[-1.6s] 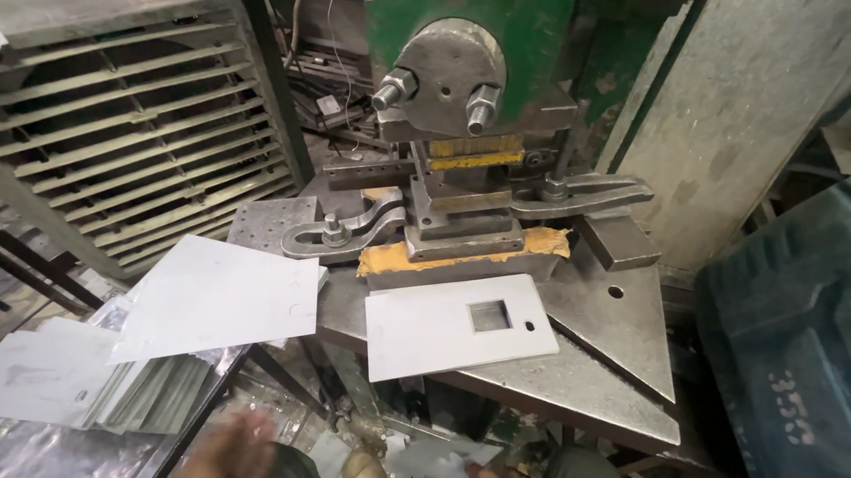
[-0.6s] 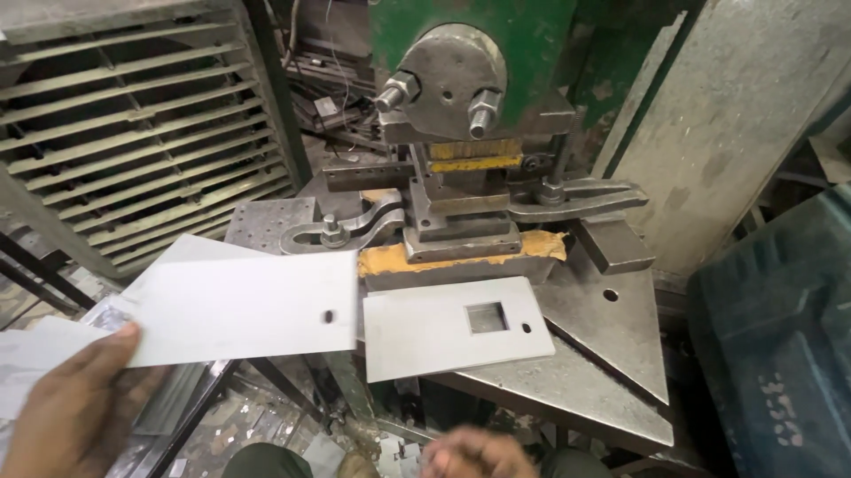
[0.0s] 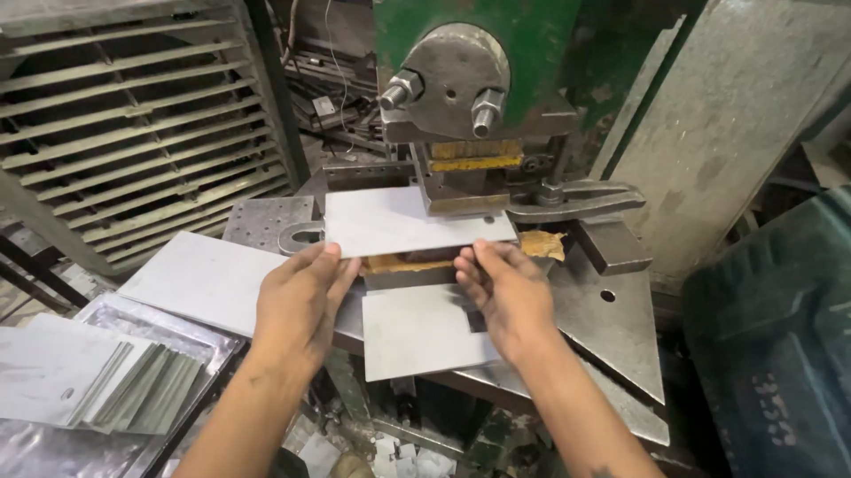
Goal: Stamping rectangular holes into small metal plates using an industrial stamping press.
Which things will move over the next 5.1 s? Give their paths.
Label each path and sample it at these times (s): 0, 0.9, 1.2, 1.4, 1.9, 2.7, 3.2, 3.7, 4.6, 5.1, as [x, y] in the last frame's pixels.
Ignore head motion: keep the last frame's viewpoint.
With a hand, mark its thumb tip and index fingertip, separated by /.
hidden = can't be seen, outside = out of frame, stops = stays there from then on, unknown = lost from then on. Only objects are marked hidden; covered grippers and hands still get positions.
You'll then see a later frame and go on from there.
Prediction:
grey metal plate: [418, 220] [426, 210] [426, 207] [426, 207] [427, 203] [454, 327] [449, 324] [456, 330] [447, 325] [447, 325]
grey metal plate: [206, 281] [206, 281] [206, 281] [206, 281] [206, 281] [206, 281] [206, 281] [206, 281] [225, 294] [213, 295]
left hand: [331, 250]/[339, 248] [357, 283]/[339, 233] [359, 285]/[338, 231] [360, 283]/[339, 230] [368, 258]/[342, 227] [356, 364]/[348, 367] [390, 389]/[353, 357] [391, 386]/[360, 349] [150, 296]/[112, 309] [92, 339]/[105, 349]
right hand: [484, 248]/[480, 252] [487, 229]/[490, 250] [486, 228]/[490, 249] [488, 228]/[491, 249] [487, 226]/[490, 249] [522, 353]/[518, 361] [545, 345]/[560, 325] [521, 369]/[540, 323] [543, 343]/[546, 328] [569, 332]/[555, 323]

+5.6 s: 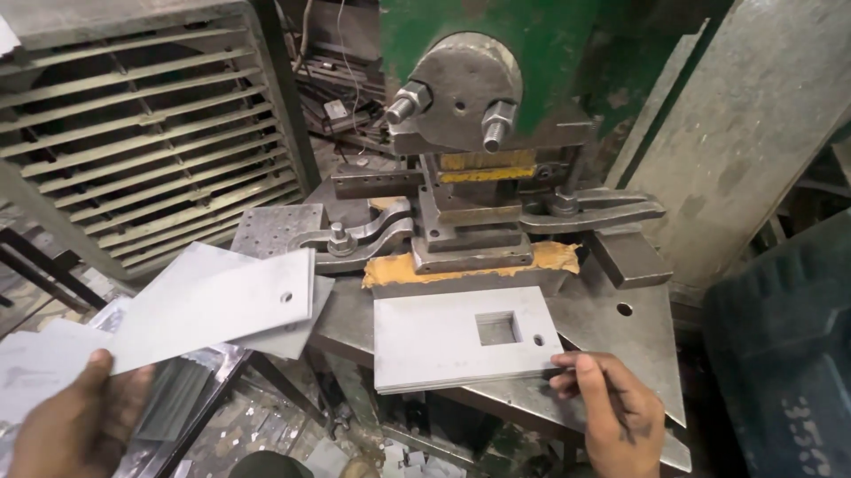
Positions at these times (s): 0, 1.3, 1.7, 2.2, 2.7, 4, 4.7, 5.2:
grey metal plate: [213, 309] [429, 216] [435, 220] [439, 219] [439, 219] [475, 338] [464, 351] [464, 351]
grey metal plate: [221, 313] [219, 316] [219, 316] [219, 316] [219, 316] [219, 316] [212, 307] [406, 291]
left hand: [92, 355]/[114, 364] [352, 258]/[348, 249] [364, 278]/[344, 238] [363, 283]/[343, 238] [367, 282]/[343, 237] [391, 410]/[378, 358] [111, 353]/[133, 353] [319, 312]/[328, 312]
right hand: [586, 359]/[562, 360] [496, 238]/[494, 248] [500, 240]/[501, 257] [501, 238]/[501, 257] [502, 239]/[501, 257] [543, 361]/[536, 369] [542, 364]/[532, 383] [482, 343]/[474, 333]

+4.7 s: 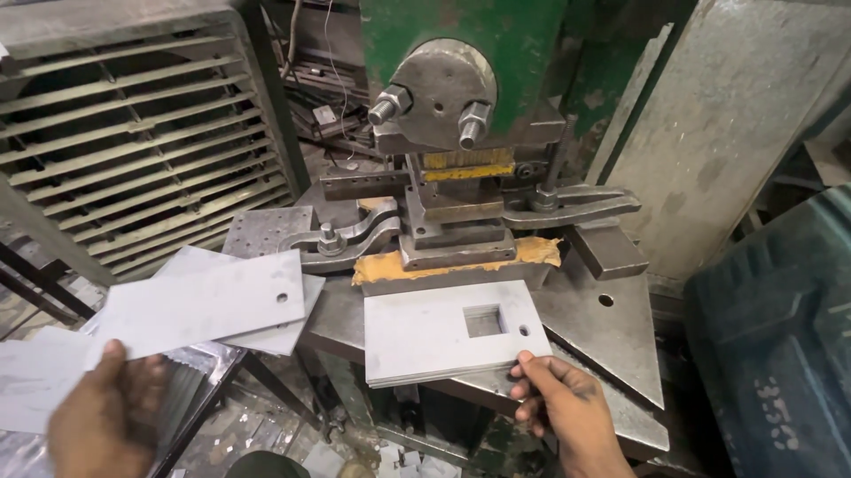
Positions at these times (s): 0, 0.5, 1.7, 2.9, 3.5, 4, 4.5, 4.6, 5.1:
grey metal plate: [202, 307] [384, 282] [420, 218] [425, 216] [462, 329] [463, 332] [467, 334] [447, 341] [447, 341]
grey metal plate: [259, 332] [259, 332] [259, 332] [259, 332] [259, 332] [259, 332] [259, 332] [259, 332] [213, 321]
left hand: [101, 354]/[123, 354] [307, 309]/[317, 310] [352, 284]/[339, 242] [362, 291]/[342, 243] [374, 415]/[353, 379] [389, 406]/[354, 366] [388, 405]/[352, 365] [343, 368]/[327, 345] [129, 335]/[124, 356]
right hand: [527, 357]/[517, 376] [466, 336]/[459, 327] [479, 237]/[482, 252] [486, 236]/[482, 246] [516, 358]/[506, 366] [543, 352]/[553, 340] [503, 385]/[550, 319] stops

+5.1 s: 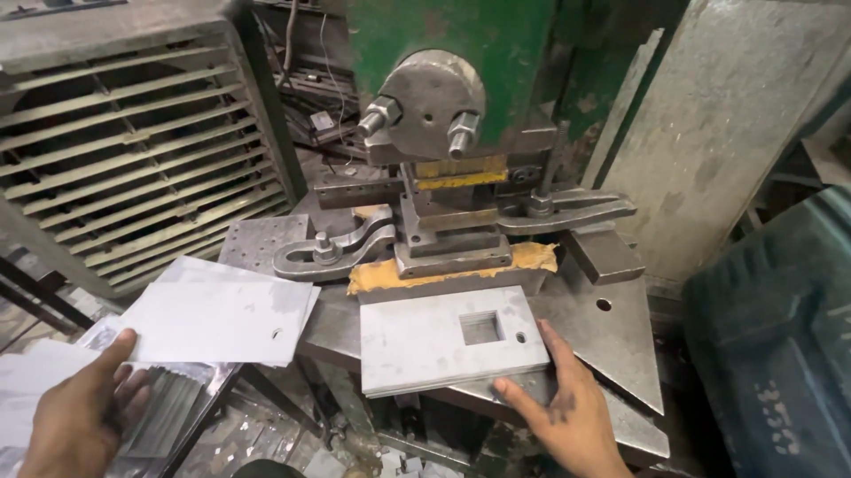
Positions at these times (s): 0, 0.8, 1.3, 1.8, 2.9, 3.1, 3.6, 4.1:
grey metal plate: [213, 323] [414, 265] [419, 216] [419, 218] [424, 218] [421, 217] stops
left hand: [127, 337]/[124, 357] [313, 294]/[326, 296] [353, 269]/[329, 238] [355, 284]/[332, 244] [350, 293]/[333, 252] [351, 294]/[333, 249] [354, 293]/[330, 249] [357, 291]/[329, 242]
right hand: [499, 385]/[545, 319] [475, 300]/[466, 298] [472, 237]/[467, 251] stops

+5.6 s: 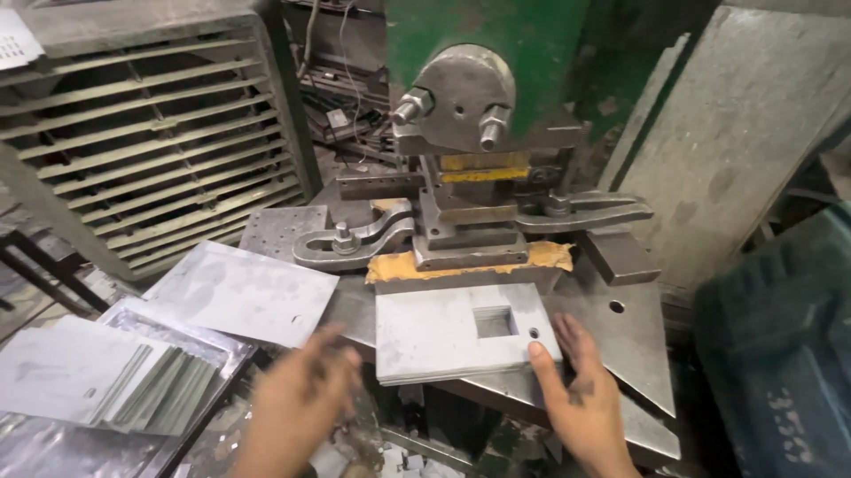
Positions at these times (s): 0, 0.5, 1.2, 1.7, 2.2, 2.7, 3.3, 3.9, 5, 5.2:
smudged grey metal plate: [242, 292] [238, 294] [416, 280] [437, 218] [428, 218] [444, 219] [443, 218] [444, 215] [467, 328] [464, 333]
left hand: [346, 360]/[331, 331] [149, 320]/[152, 329] [313, 286]/[321, 294] [357, 260]/[349, 250] [344, 281]/[339, 248] [367, 287]/[357, 247] [371, 293]/[354, 247] [374, 295]/[354, 245] [381, 423]/[365, 374] [374, 404]/[338, 355]
right hand: [535, 348]/[566, 316] [527, 350]/[557, 319] [471, 339]/[463, 323] [477, 248]/[473, 254] [469, 241]/[467, 250] [485, 240]/[488, 258] [485, 238]/[488, 256] [486, 237]/[488, 256] [517, 360]/[513, 377] [538, 352]/[556, 345]

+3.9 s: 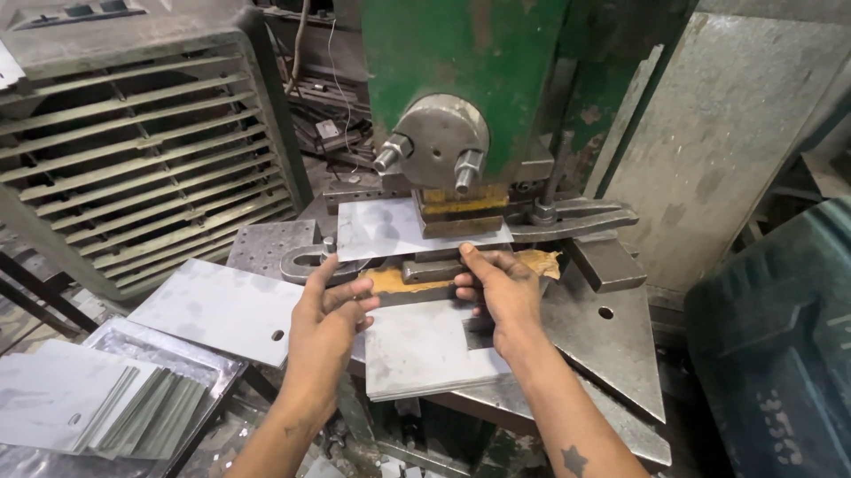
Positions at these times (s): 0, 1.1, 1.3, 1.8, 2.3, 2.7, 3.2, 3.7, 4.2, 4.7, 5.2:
smudged grey metal plate: [423, 227] [451, 339] [448, 343] [431, 331] stops
grey metal plate: [221, 311] [221, 311] [221, 311] [221, 311] [216, 309] [222, 322] [217, 320] [195, 335] [404, 245] [414, 220] [417, 216]
grey metal plate: hidden hidden hidden hidden hidden [204, 281] [191, 281] [151, 261] stops
left hand: [355, 310]/[334, 260] [367, 438]/[351, 388] [360, 418]/[324, 370] [375, 423]/[346, 365] [144, 298]/[115, 299] [124, 339]/[142, 352] [110, 332]/[137, 343] [72, 382]/[104, 385] [318, 281]/[342, 289] [349, 289]/[330, 254] [351, 298]/[328, 252]
right hand: [466, 247]/[470, 266] [502, 369]/[498, 386] [521, 361]/[539, 353] [489, 369]/[519, 305] [496, 387]/[531, 324] [499, 388]/[533, 329] [499, 381]/[535, 321] [513, 379]/[507, 366] [476, 276]/[472, 282] [477, 253]/[474, 269] [476, 249]/[473, 266]

